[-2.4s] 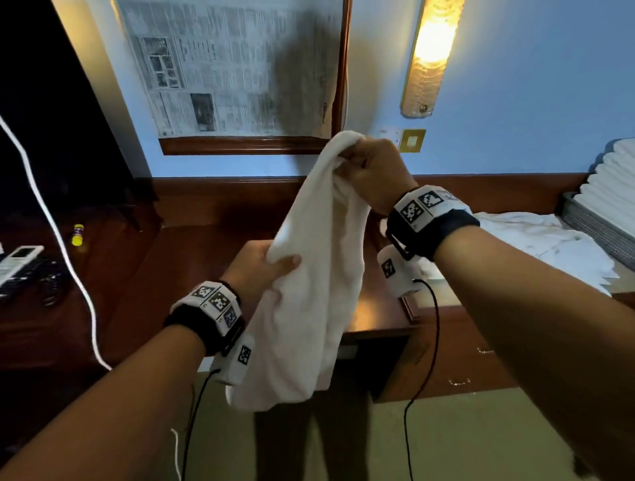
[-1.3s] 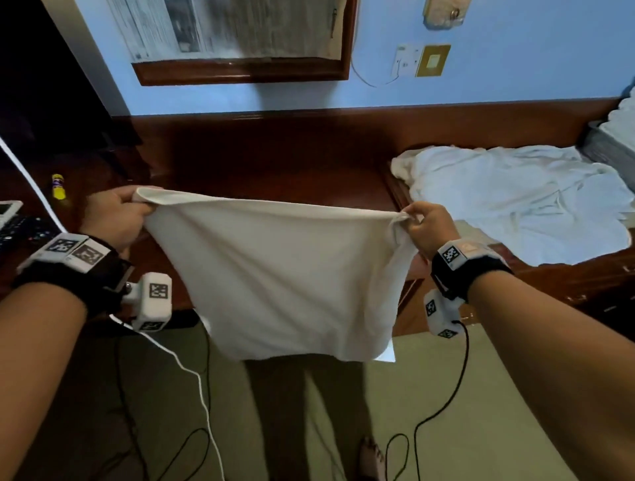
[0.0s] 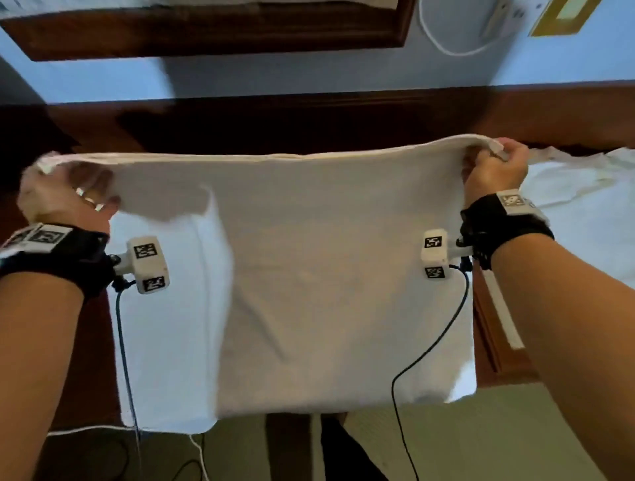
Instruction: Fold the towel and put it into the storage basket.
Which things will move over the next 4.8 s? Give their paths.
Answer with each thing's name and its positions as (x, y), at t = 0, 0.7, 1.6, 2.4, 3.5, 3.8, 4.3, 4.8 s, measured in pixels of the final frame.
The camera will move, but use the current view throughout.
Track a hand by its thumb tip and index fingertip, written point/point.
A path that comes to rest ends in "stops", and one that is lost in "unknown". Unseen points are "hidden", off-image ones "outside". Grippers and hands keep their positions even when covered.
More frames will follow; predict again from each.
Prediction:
white hotel towel with gold lettering: (296, 283) (295, 278) (289, 279) (285, 276) (288, 283) (286, 289) (288, 297) (295, 259)
left hand: (62, 174)/(72, 169) (229, 268)/(211, 238) (235, 298)/(214, 267) (218, 358)/(198, 327) (203, 423)/(216, 379) (149, 437)/(164, 412) (142, 371)/(149, 387) (159, 264)/(166, 265)
right hand: (485, 154)/(492, 143) (371, 249)/(383, 226) (363, 277)/(378, 252) (412, 329)/(425, 309) (383, 402)/(378, 346) (435, 391)/(416, 372) (457, 346)/(446, 342) (425, 236)/(417, 239)

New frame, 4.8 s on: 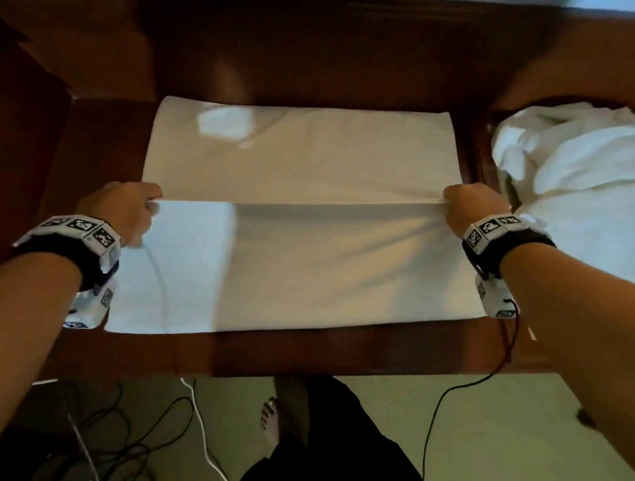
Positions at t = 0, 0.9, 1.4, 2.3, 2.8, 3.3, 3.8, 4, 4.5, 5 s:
white hotel towel with gold lettering: (303, 218) (298, 246) (299, 246) (298, 266) (301, 258) (297, 265) (293, 294) (295, 285) (293, 290) (295, 299)
left hand: (137, 210)/(146, 213) (258, 325)/(244, 279) (246, 314)/(239, 269) (217, 189)/(208, 180) (207, 162)/(205, 153) (171, 177)/(163, 177) (194, 368)/(193, 329) (192, 336)/(209, 301) (161, 371)/(185, 332) (175, 361)/(171, 329)
right hand: (462, 206)/(449, 208) (307, 325)/(312, 285) (376, 289)/(386, 255) (395, 198)/(390, 185) (402, 163)/(402, 152) (432, 176)/(442, 179) (449, 372)/(442, 342) (451, 343)/(435, 300) (470, 373)/(457, 321) (370, 351)/(375, 334)

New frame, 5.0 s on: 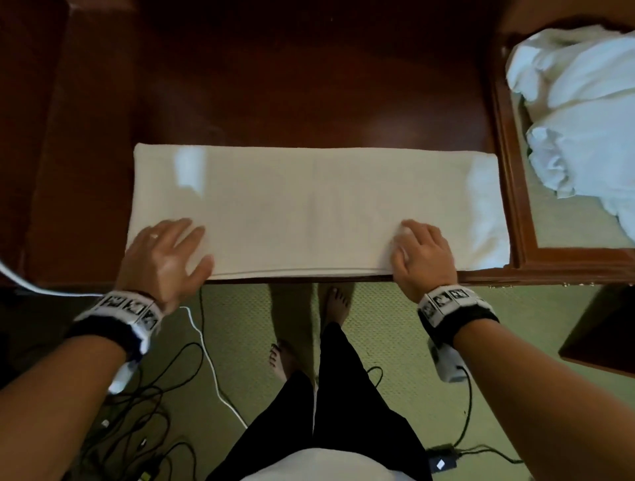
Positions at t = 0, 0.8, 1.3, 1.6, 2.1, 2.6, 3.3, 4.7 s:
white hotel towel with gold lettering: (317, 211) (301, 218) (283, 208) (327, 186) (394, 148) (382, 176) (374, 182) (371, 196)
left hand: (208, 259)/(198, 237) (308, 239)/(282, 195) (294, 224)/(265, 182) (303, 215)/(275, 193) (300, 212)/(288, 211) (297, 221)/(319, 200) (293, 216)/(304, 205) (369, 158)/(373, 113)
right hand: (395, 250)/(396, 241) (432, 227)/(447, 197) (455, 213)/(466, 211) (494, 129)/(501, 127) (498, 41)/(505, 19) (378, 262)/(376, 229) (381, 267)/(384, 253) (404, 178)/(430, 157)

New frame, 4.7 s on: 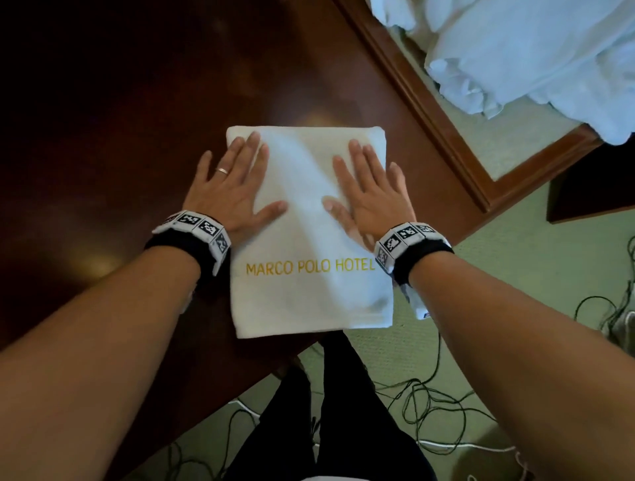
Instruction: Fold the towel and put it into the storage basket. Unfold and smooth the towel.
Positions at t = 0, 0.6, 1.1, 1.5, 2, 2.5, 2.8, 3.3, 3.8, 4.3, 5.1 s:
white hotel towel with gold lettering: (310, 228) (306, 244) (511, 267) hidden hidden hidden hidden hidden hidden outside outside
left hand: (283, 200)/(259, 146) (280, 267)/(241, 258) (394, 210)/(357, 188) outside outside outside outside outside outside outside outside
right hand: (331, 198)/(344, 158) (341, 262)/(377, 253) (463, 222)/(486, 216) outside outside outside outside outside outside outside outside

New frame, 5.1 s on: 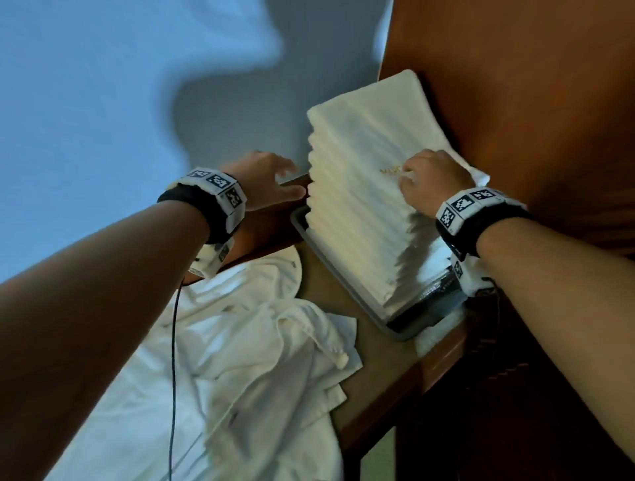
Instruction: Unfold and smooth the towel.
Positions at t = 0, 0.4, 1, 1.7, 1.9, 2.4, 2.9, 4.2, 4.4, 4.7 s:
white hotel towel with gold lettering: (223, 382) (223, 382) (80, 462) outside outside hidden hidden hidden hidden hidden
left hand: (304, 189)/(296, 173) (54, 378)/(53, 374) (41, 452)/(22, 429) outside unknown
right hand: (397, 179)/(407, 177) (204, 351)/(214, 356) (71, 404)/(98, 397) outside unknown

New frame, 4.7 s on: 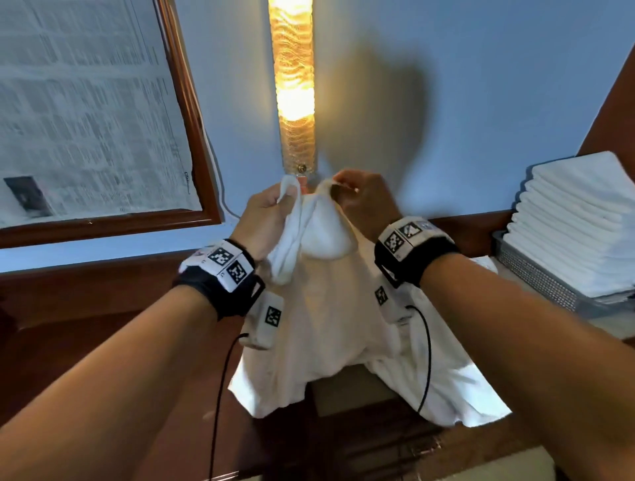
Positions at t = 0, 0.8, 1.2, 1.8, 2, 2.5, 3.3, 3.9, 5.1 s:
white hotel towel with gold lettering: (317, 303) (144, 394) outside outside outside outside hidden hidden outside
left hand: (301, 188)/(312, 204) (79, 228)/(68, 255) outside outside outside outside unknown
right hand: (327, 187)/(328, 197) (212, 248)/(197, 248) outside outside outside (166, 452)/outside unknown

